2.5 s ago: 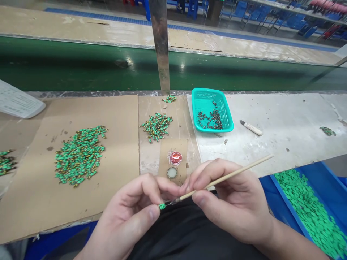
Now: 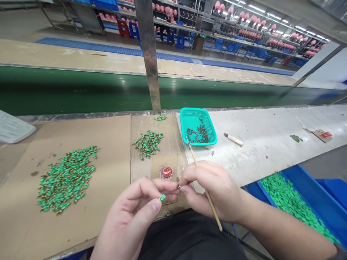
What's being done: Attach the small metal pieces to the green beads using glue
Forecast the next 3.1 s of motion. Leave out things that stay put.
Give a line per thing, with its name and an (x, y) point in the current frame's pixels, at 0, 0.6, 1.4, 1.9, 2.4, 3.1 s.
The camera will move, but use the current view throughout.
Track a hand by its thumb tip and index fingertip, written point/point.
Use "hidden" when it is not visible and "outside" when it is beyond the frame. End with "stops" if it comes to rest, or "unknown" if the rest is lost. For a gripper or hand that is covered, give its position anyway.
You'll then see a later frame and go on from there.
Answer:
wooden glue brush: (204, 183) (199, 192) (199, 197) (204, 193) (204, 196) (201, 194)
green bead: (163, 197) (169, 202) (170, 203) (168, 203) (172, 208) (170, 203)
small metal cap: (179, 187) (172, 200) (172, 201) (173, 201) (175, 208) (174, 202)
left hand: (163, 193)/(154, 207) (169, 199)/(164, 215) (170, 197)/(168, 215) (159, 209)/(168, 208) (157, 213)/(169, 214) (165, 207)/(169, 211)
right hand: (185, 184)/(182, 191) (176, 200)/(176, 210) (178, 201)/(174, 216) (173, 203)/(175, 207) (174, 210)/(176, 215) (173, 202)/(175, 210)

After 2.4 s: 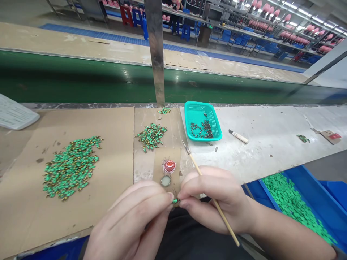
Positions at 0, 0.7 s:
left hand: (160, 205)/(173, 207) (168, 199)/(173, 204)
right hand: (178, 203)/(180, 209) (177, 196)/(179, 203)

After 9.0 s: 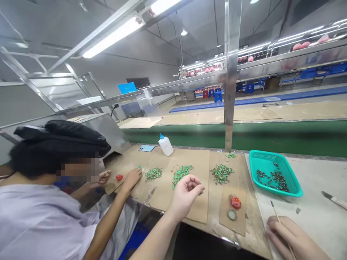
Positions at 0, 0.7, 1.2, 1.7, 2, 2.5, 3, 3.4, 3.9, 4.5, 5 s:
wooden glue brush: hidden (301, 245) (275, 199) (264, 195) (264, 197) (268, 197) (263, 205) (266, 206) (272, 209) (275, 212) (277, 213)
green bead: hidden (209, 191) (222, 199) (223, 197) (225, 202) (225, 202) (228, 209) (228, 210) (229, 210) stops
left hand: (203, 182)/(201, 181) (213, 194)/(210, 194) (224, 199)/(219, 203) (225, 196)/(222, 204) (226, 199)/(224, 209) (228, 200)/(222, 208) (231, 205)/(225, 214) (230, 206)/(225, 215) (233, 207)/(228, 216) stops

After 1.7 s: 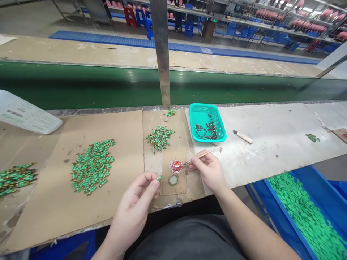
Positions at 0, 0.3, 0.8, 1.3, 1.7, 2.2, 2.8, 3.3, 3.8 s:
wooden glue brush: (201, 155) (201, 156) (207, 161) (207, 183) (210, 184) (217, 188) (221, 191) stops
green bead: (159, 178) (163, 181) (162, 185) (164, 205) (164, 208) (165, 213) (167, 216) stops
left hand: (161, 179)/(159, 184) (163, 181)/(162, 188) (165, 182)/(159, 194) (167, 200)/(161, 211) (167, 205)/(160, 215) (170, 209)/(164, 219) (171, 210)/(166, 219) (171, 213)/(167, 222) (171, 212)/(169, 221)
right hand: (191, 157)/(194, 161) (190, 157)/(193, 161) (193, 164)/(195, 166) (187, 192)/(193, 192) (186, 197)/(191, 197) (187, 204)/(192, 205) (189, 207)/(196, 207) stops

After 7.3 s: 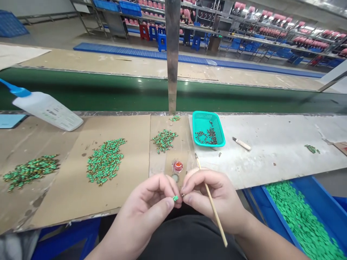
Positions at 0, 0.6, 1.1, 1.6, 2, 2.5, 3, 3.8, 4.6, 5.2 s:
wooden glue brush: (210, 199) (209, 205) (208, 208) (212, 204) (213, 207) (212, 210) (210, 208) (212, 218) (200, 238) (195, 199)
green bead: (176, 198) (177, 201) (177, 199) (178, 195) (179, 204) (180, 206) (180, 200) (182, 207) (171, 225) (173, 191)
small metal cap: (182, 195) (180, 199) (179, 197) (182, 195) (183, 204) (183, 207) (182, 199) (183, 204) (173, 223) (175, 190)
left hand: (179, 193)/(173, 206) (184, 196)/(174, 211) (179, 193)/(178, 208) (171, 195)/(178, 203) (165, 205)/(178, 207) (164, 206)/(178, 209) (165, 202)/(178, 205) (167, 208)/(180, 213) (160, 227)/(169, 241) (165, 192)/(169, 200)
right hand: (181, 199)/(184, 202) (181, 199)/(180, 208) (180, 200)/(178, 207) (181, 199)/(183, 202) (183, 206)/(183, 207) (182, 209)/(184, 211) (181, 203)/(183, 207) (183, 210)/(184, 214) (173, 225)/(173, 235) (176, 191)/(175, 198)

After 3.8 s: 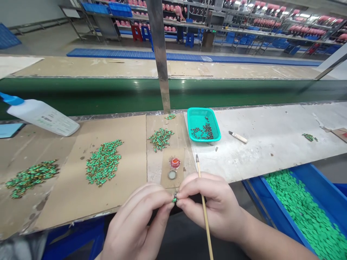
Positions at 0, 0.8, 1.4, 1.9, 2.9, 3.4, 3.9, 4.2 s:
wooden glue brush: (204, 208) (195, 228) (190, 192) (214, 158) (208, 154) (196, 152) stops
green bead: (175, 200) (166, 218) (168, 187) hidden hidden hidden hidden hidden
small metal cap: (176, 197) (168, 216) (170, 186) hidden hidden hidden hidden hidden
green bead: hidden hidden hidden hidden hidden hidden (114, 152) (145, 166)
left hand: (162, 202)/(173, 206) (156, 220)/(163, 233) (161, 188)/(165, 196) (157, 147)/(154, 141) (116, 156)/(117, 158) (118, 155)/(118, 158) (115, 150)/(112, 155) (147, 163)/(142, 171)
right hand: (176, 203)/(177, 207) (168, 218)/(168, 227) (171, 187)/(171, 193) (202, 151)/(195, 158) (195, 154)/(192, 159) (184, 154)/(187, 159) (184, 155)/(188, 158) (186, 154)/(190, 157)

